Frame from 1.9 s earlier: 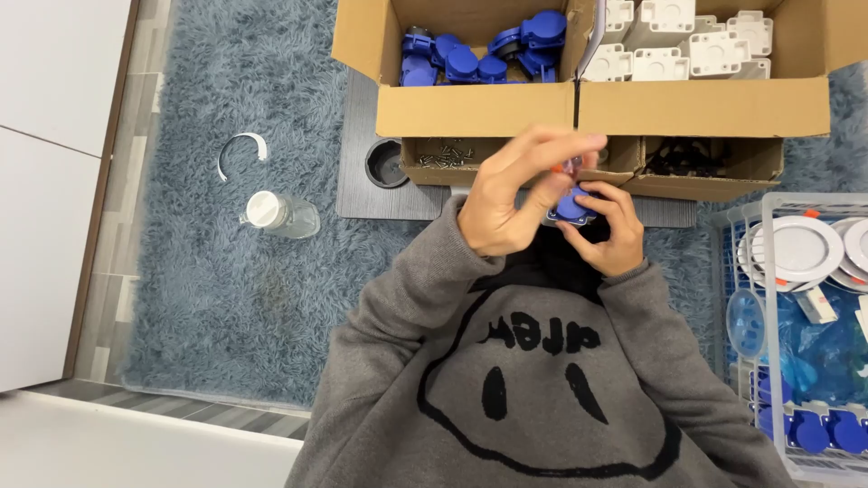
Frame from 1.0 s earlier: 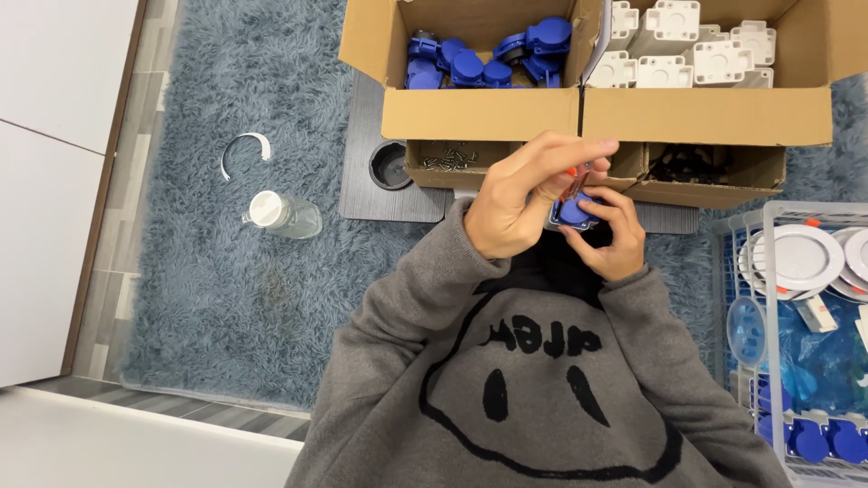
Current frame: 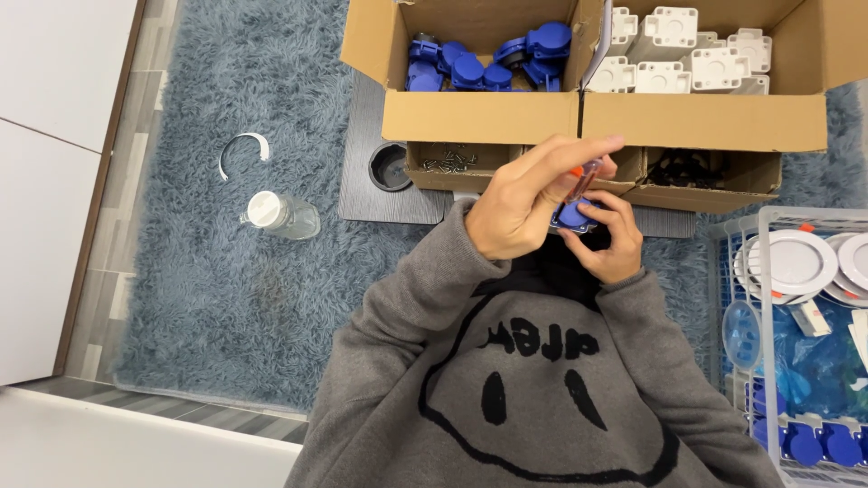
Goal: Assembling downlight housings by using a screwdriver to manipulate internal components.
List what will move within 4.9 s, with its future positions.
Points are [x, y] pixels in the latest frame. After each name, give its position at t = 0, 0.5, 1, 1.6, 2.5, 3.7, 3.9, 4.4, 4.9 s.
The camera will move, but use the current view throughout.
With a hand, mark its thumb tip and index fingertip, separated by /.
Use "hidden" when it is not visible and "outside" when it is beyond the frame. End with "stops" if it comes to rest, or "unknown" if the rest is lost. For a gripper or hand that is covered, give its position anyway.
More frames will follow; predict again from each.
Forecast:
left hand: [579, 172]/[619, 139] [592, 183]/[613, 143] [582, 168]/[614, 128] [593, 178]/[618, 134] [582, 175]/[616, 148] [599, 188]/[614, 141] [572, 169]/[614, 147] [575, 173]/[613, 145] [601, 191]/[609, 141]

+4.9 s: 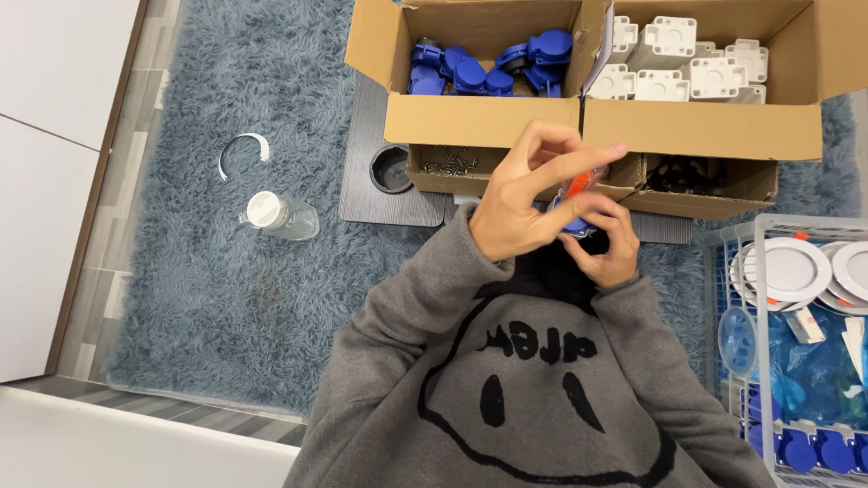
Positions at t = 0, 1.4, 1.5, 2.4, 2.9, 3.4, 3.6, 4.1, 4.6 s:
orange-handled screwdriver: [579, 184] [594, 191] [591, 192] [448, 163] [429, 155] [426, 151] [421, 156] [405, 186] [455, 212]
small metal screw: hidden hidden hidden hidden hidden hidden hidden [514, 171] [564, 233]
left hand: [604, 193]/[613, 143] [587, 203]/[617, 158] [583, 198]/[616, 157] [485, 180]/[412, 124] [450, 158]/[407, 139] [444, 152]/[410, 135] [442, 156]/[394, 138] [404, 195]/[311, 177] [458, 224]/[376, 177]
right hand: [560, 233]/[584, 212] [559, 232]/[583, 212] [559, 233]/[583, 211] [562, 234]/[584, 212] [562, 235]/[586, 213] [562, 233]/[587, 210] [562, 233]/[585, 212] [566, 236]/[585, 216] [572, 243]/[572, 227]

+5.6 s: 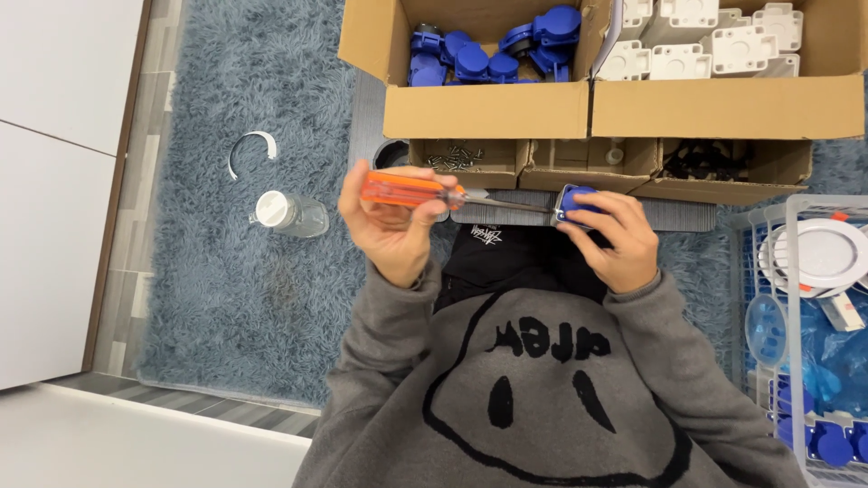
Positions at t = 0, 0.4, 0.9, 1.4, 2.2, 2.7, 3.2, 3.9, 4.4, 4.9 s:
orange-handled screwdriver: [441, 194] [457, 176] [465, 166] [495, 159] [564, 138] [564, 140] [562, 148] stops
small metal screw: [553, 211] [546, 191] [546, 191] [546, 190] [549, 194] [552, 199] [555, 204] hidden hidden hidden
left hand: [442, 204]/[356, 157] [473, 184]/[397, 132] [489, 176]/[428, 125] [520, 169]/[479, 117] [559, 122]/[584, 81] [561, 122]/[590, 86] [559, 123]/[595, 88] [596, 153]/[592, 86] [580, 137]/[606, 87] [561, 129]/[594, 91]
right hand: [563, 220]/[568, 214] [560, 214]/[561, 220] [559, 225]/[565, 229] [562, 228]/[573, 232] [563, 228]/[574, 233] [563, 229]/[574, 235] [560, 225]/[568, 226] stops

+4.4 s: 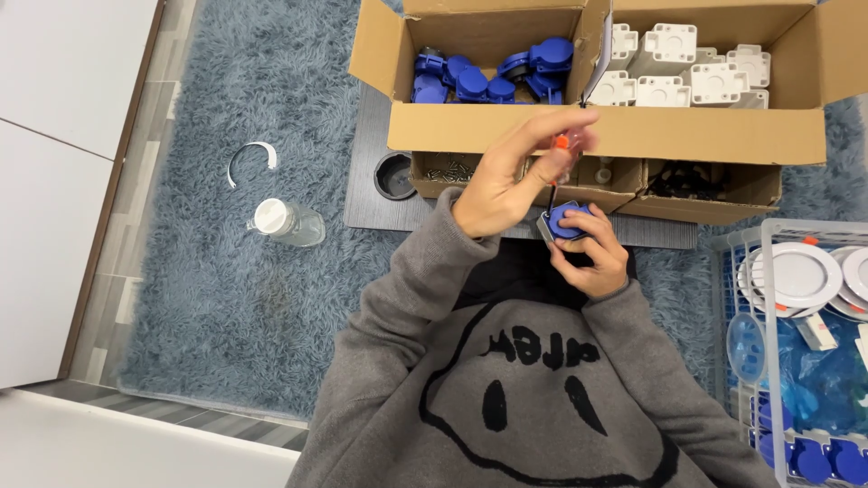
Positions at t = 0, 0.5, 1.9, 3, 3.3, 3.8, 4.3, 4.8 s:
left hand: [573, 154]/[597, 109] [556, 145]/[586, 112] [566, 152]/[599, 121] [579, 166]/[579, 107] [565, 152]/[594, 112] [567, 155]/[598, 112] stops

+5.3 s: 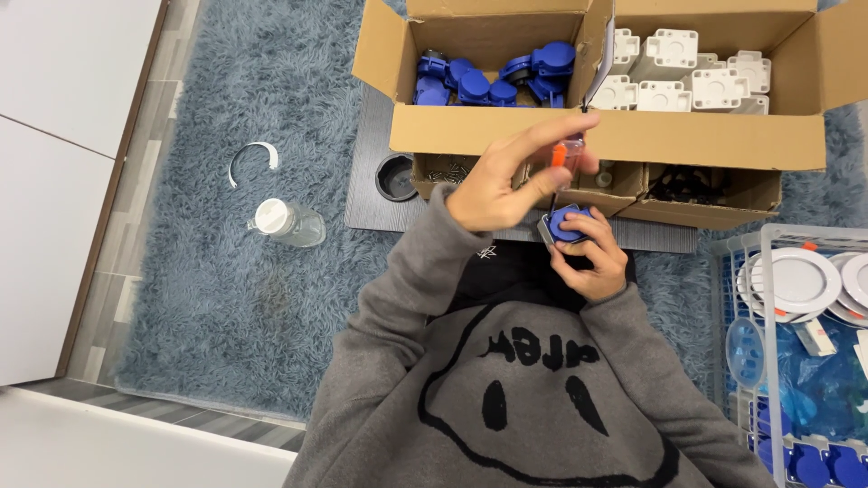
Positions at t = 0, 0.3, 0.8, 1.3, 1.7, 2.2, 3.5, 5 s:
orange-handled screwdriver: [564, 161] [571, 165] [571, 171] [577, 165] [571, 172] [571, 169] [568, 170] [574, 328]
left hand: [575, 173]/[597, 116] [584, 174]/[593, 126] [570, 165]/[600, 130] [571, 156]/[607, 120] [567, 164]/[603, 131] [592, 182]/[603, 130] [591, 179]/[600, 125] [576, 341]/[591, 328]
right hand: [551, 243]/[560, 245] [551, 243]/[558, 245] [551, 244]/[558, 246] [550, 244]/[558, 245] [549, 244]/[558, 246] [550, 244]/[556, 246] [551, 243]/[558, 245] [558, 246]/[592, 208]

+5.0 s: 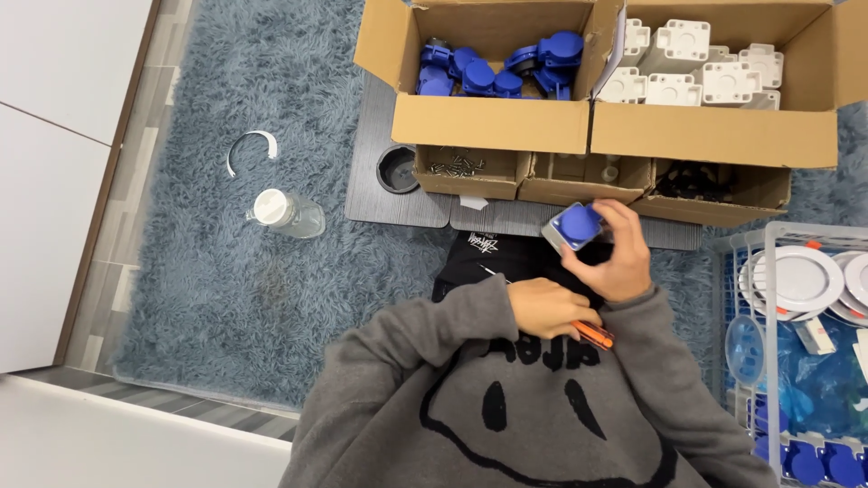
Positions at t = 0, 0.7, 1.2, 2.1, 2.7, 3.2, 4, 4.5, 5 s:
orange-handled screwdriver: [576, 325] [581, 298] stops
white socket housing with blue cap: [574, 228] [570, 262] [568, 260] [557, 269] [556, 272] [560, 274] [568, 273] stops
left hand: [577, 337]/[592, 324] [538, 241]/[565, 237] [557, 287]/[565, 235] [550, 296]/[551, 237] [549, 285]/[552, 243] [544, 283]/[546, 232] [556, 310]/[560, 240] [558, 296]/[559, 244] [546, 279]/[551, 229]
right hand: [561, 242]/[597, 204] [570, 287]/[591, 230] [582, 270]/[580, 234] [565, 284]/[568, 247] [578, 278]/[575, 236] [561, 295]/[572, 252] [567, 287]/[574, 243] [560, 310]/[578, 235] [561, 297]/[576, 247]

